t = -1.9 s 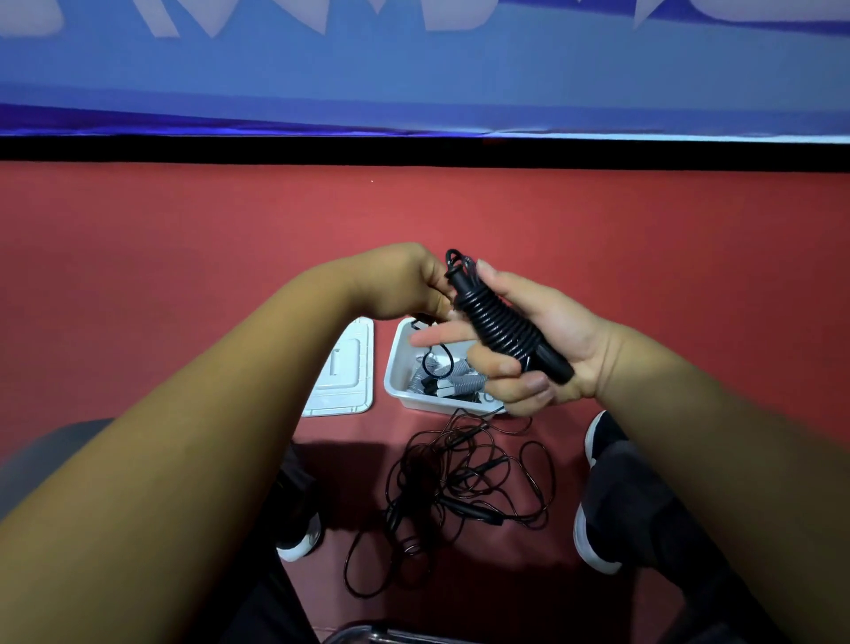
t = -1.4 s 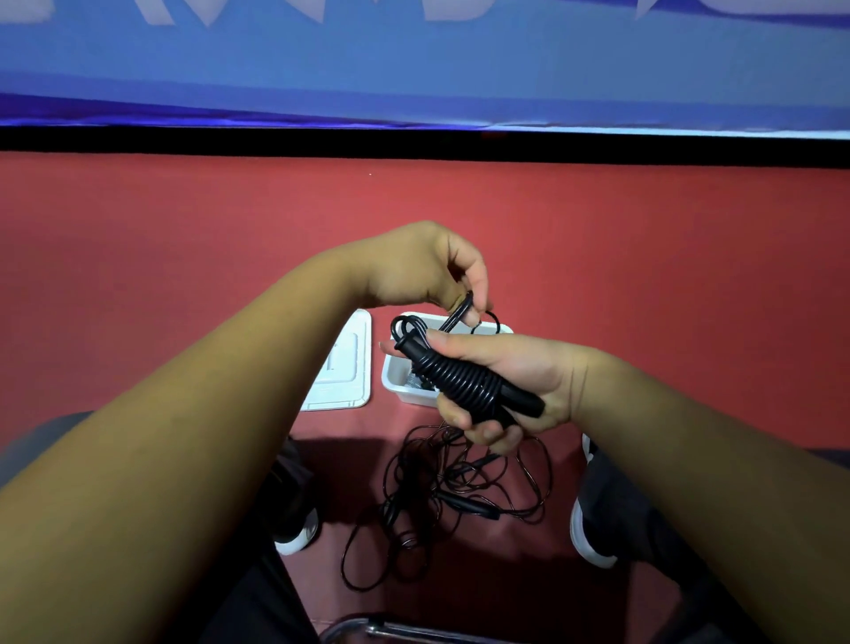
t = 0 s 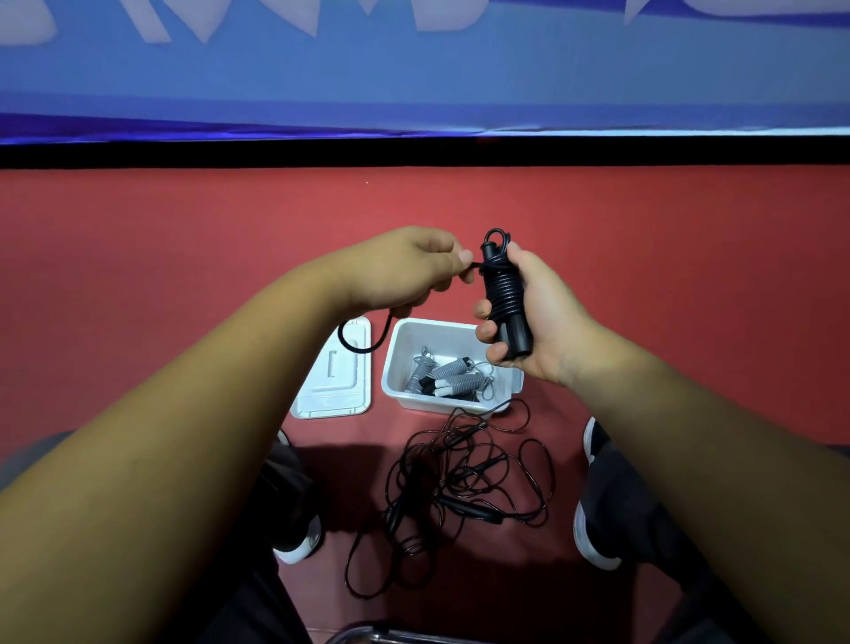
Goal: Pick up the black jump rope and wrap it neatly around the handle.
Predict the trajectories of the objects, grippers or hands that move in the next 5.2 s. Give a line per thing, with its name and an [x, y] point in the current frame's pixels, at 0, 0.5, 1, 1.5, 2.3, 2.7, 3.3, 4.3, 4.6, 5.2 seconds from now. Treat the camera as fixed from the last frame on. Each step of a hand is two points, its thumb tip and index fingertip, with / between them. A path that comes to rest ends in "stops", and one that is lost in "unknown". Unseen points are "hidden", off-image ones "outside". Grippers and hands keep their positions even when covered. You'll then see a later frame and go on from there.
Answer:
black jump rope: [505, 295] [499, 288] [472, 352] [457, 368] [455, 368] [456, 367] [459, 332] [477, 314] [479, 325] [474, 339]
left hand: [466, 254]/[463, 281] [428, 291]/[435, 292] [418, 312]/[440, 321] [438, 308]/[471, 303] [448, 272]/[443, 258] [469, 266]/[484, 252] [459, 238]/[477, 236] [433, 274]/[451, 269] [447, 279]/[450, 275] [443, 293]/[445, 289]
right hand: [504, 247]/[475, 280] [492, 240]/[461, 302] [437, 305]/[400, 364] [420, 330]/[419, 371] [423, 323]/[436, 366] [423, 320]/[436, 362] [420, 331]/[441, 344] [483, 261]/[445, 311] [473, 266]/[446, 323] [463, 286]/[442, 342]

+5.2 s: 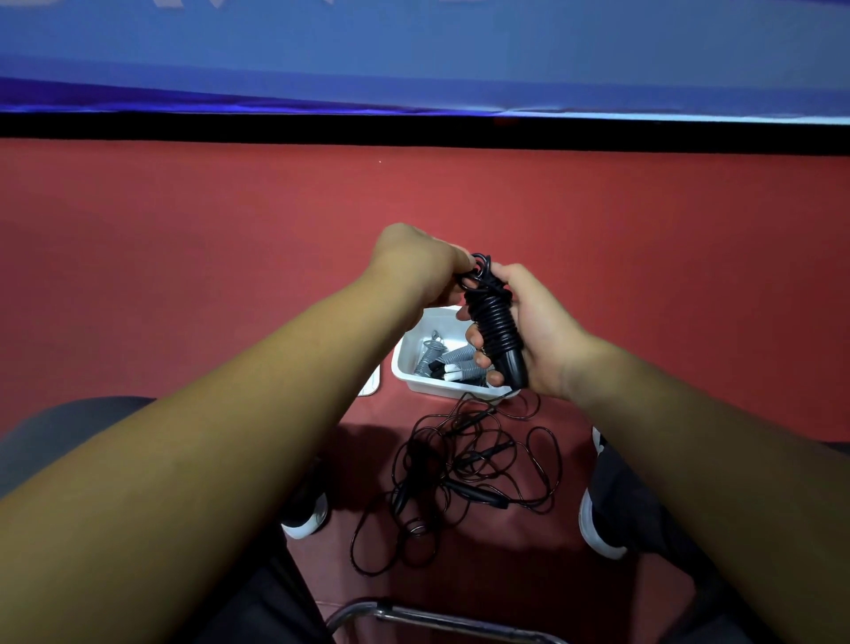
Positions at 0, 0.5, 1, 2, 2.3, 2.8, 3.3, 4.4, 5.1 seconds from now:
black jump rope: [494, 321] [502, 319] [494, 313] [496, 312] [494, 318] [485, 307] [491, 292] [461, 301] [442, 356]
left hand: [464, 272]/[467, 269] [468, 269]/[475, 268] [465, 260]/[472, 259] [489, 256]/[477, 246] [467, 271]/[484, 264] [452, 234]/[458, 235] [453, 208]/[456, 199] [423, 256]/[431, 256] [400, 338]/[406, 342]
right hand: [486, 266]/[461, 323] [495, 266]/[472, 317] [490, 257]/[459, 298] [509, 256]/[471, 287] [511, 259]/[469, 300] [480, 251]/[455, 316] [513, 221]/[458, 306] [468, 304]/[447, 329] [471, 355]/[456, 372]

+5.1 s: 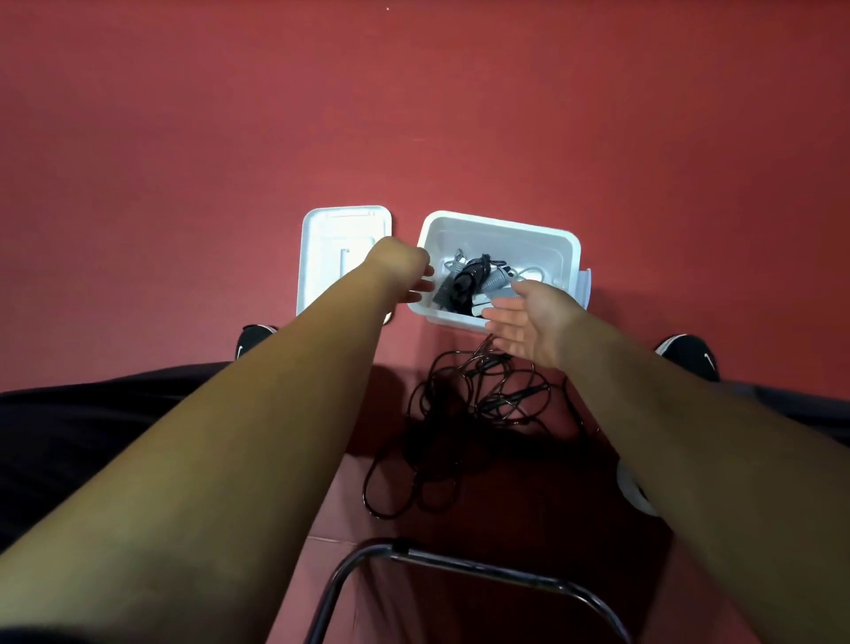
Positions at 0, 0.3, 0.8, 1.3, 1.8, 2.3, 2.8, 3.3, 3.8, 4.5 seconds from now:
black jump rope: [448, 418] [448, 418] [448, 418] [447, 406] [553, 328] hidden hidden hidden outside [511, 203]
left hand: [417, 263]/[425, 268] [432, 311]/[441, 319] [433, 386]/[438, 393] [467, 346]/[461, 349] unknown
right hand: [510, 287]/[489, 307] [501, 353]/[482, 361] [504, 379]/[487, 388] [516, 346]/[498, 355] [528, 279]/[484, 168] unknown

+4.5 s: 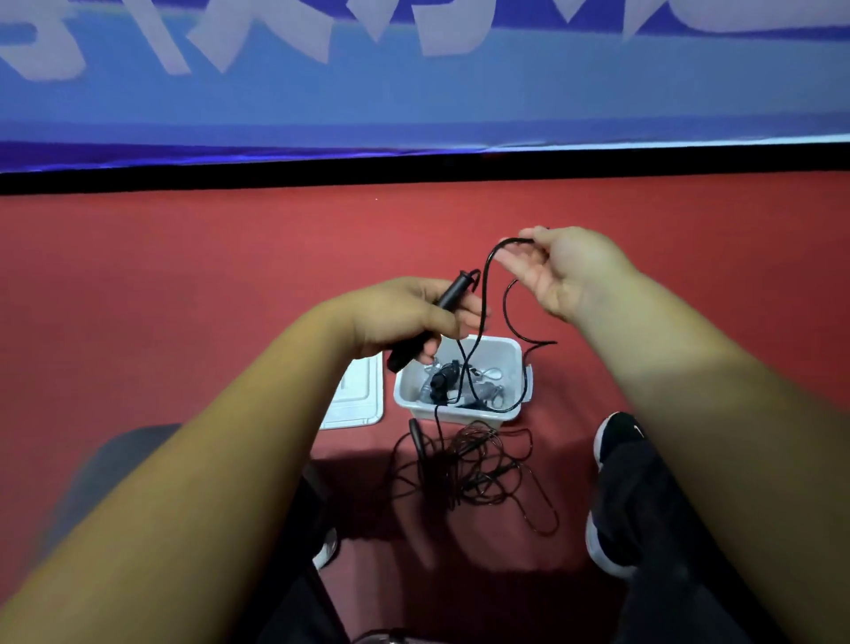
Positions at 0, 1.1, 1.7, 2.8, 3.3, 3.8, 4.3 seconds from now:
black jump rope: [449, 323] [430, 325] [425, 307] [436, 306] [416, 312] [439, 323] [427, 309]
left hand: [459, 336]/[477, 319] [438, 328]/[459, 319] [447, 258]/[453, 260] [462, 262]/[455, 264] [421, 258]/[426, 267] [453, 318]/[451, 325] [444, 240]/[444, 249]
right hand: [528, 238]/[518, 237] [498, 233]/[504, 231] [455, 348]/[439, 341] [497, 331]/[473, 321] [455, 287]/[441, 296] [567, 242]/[552, 237] [438, 334]/[436, 346]

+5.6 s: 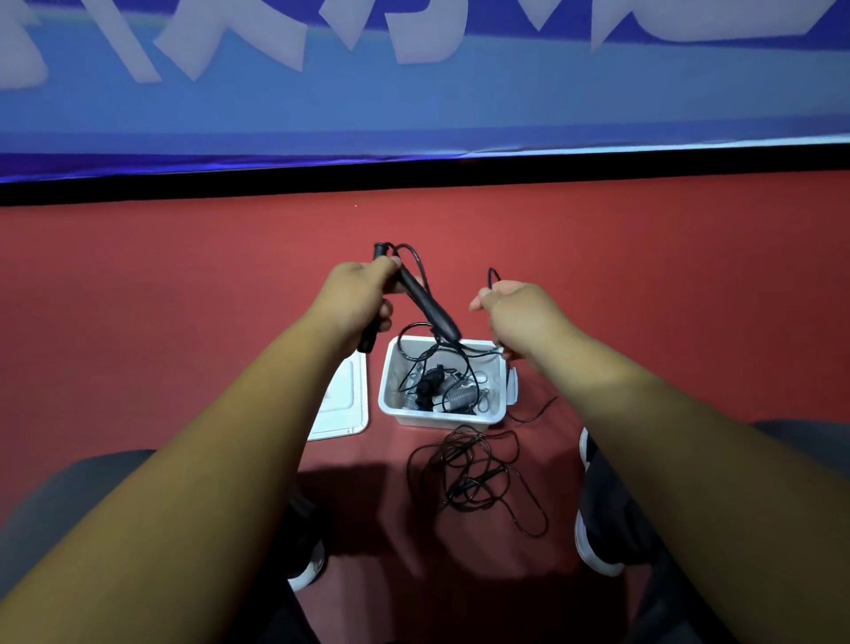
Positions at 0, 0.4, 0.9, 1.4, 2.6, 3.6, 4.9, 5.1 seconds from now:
black jump rope: [412, 303] [378, 300] [411, 317] [432, 324] [440, 286] [443, 281] [557, 232] [542, 236]
left hand: [395, 261]/[400, 278] [381, 246]/[388, 267] [413, 267]/[418, 281] [439, 271]/[442, 290] [404, 263]/[422, 266] [416, 257]/[413, 260] [382, 269]/[372, 260] [421, 343]/[424, 308]
right hand: [485, 297]/[470, 311] [485, 321]/[501, 333] [449, 279]/[417, 325] [419, 336]/[412, 326] [447, 314]/[458, 304] [427, 274]/[426, 302] [532, 213]/[525, 225] [510, 219]/[501, 231]

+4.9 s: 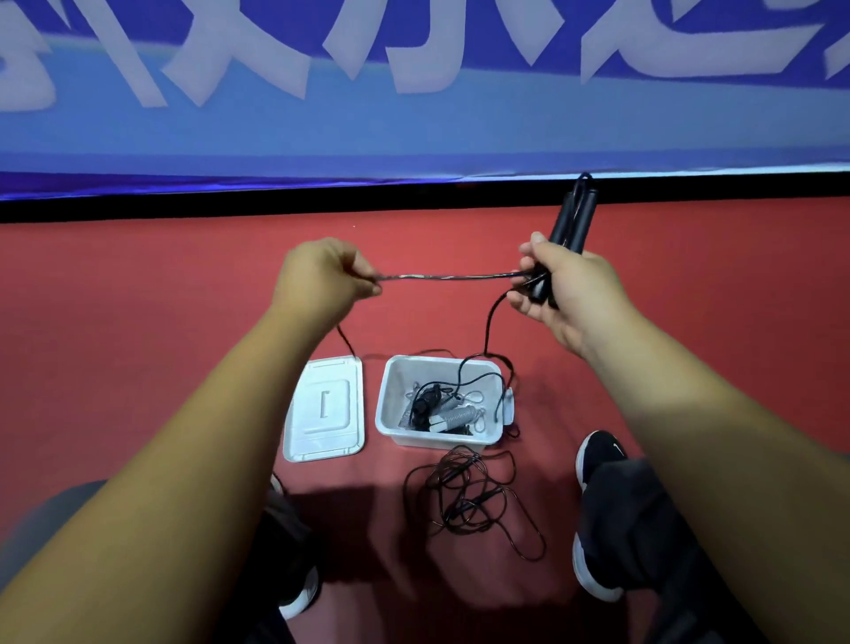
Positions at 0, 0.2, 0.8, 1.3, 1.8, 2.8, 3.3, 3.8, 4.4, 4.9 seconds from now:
black jump rope: [551, 259] [537, 263] [547, 252] [604, 198] outside outside [558, 177] [421, 329] [409, 361] [459, 289]
left hand: [382, 293]/[373, 284] [420, 365]/[423, 330] [458, 388]/[459, 399] [441, 275]/[445, 301] [133, 35]/[158, 56] [534, 164]/[574, 233] [405, 262]/[422, 282] [407, 304]/[422, 306] [429, 319]/[450, 309] [423, 297]/[448, 286]
right hand: [527, 240]/[521, 252] [506, 246]/[498, 257] [517, 227]/[509, 242] [597, 142]/[601, 150] outside outside [513, 182]/[487, 201] [432, 387]/[401, 403] [416, 414]/[403, 421] [439, 325]/[448, 321]

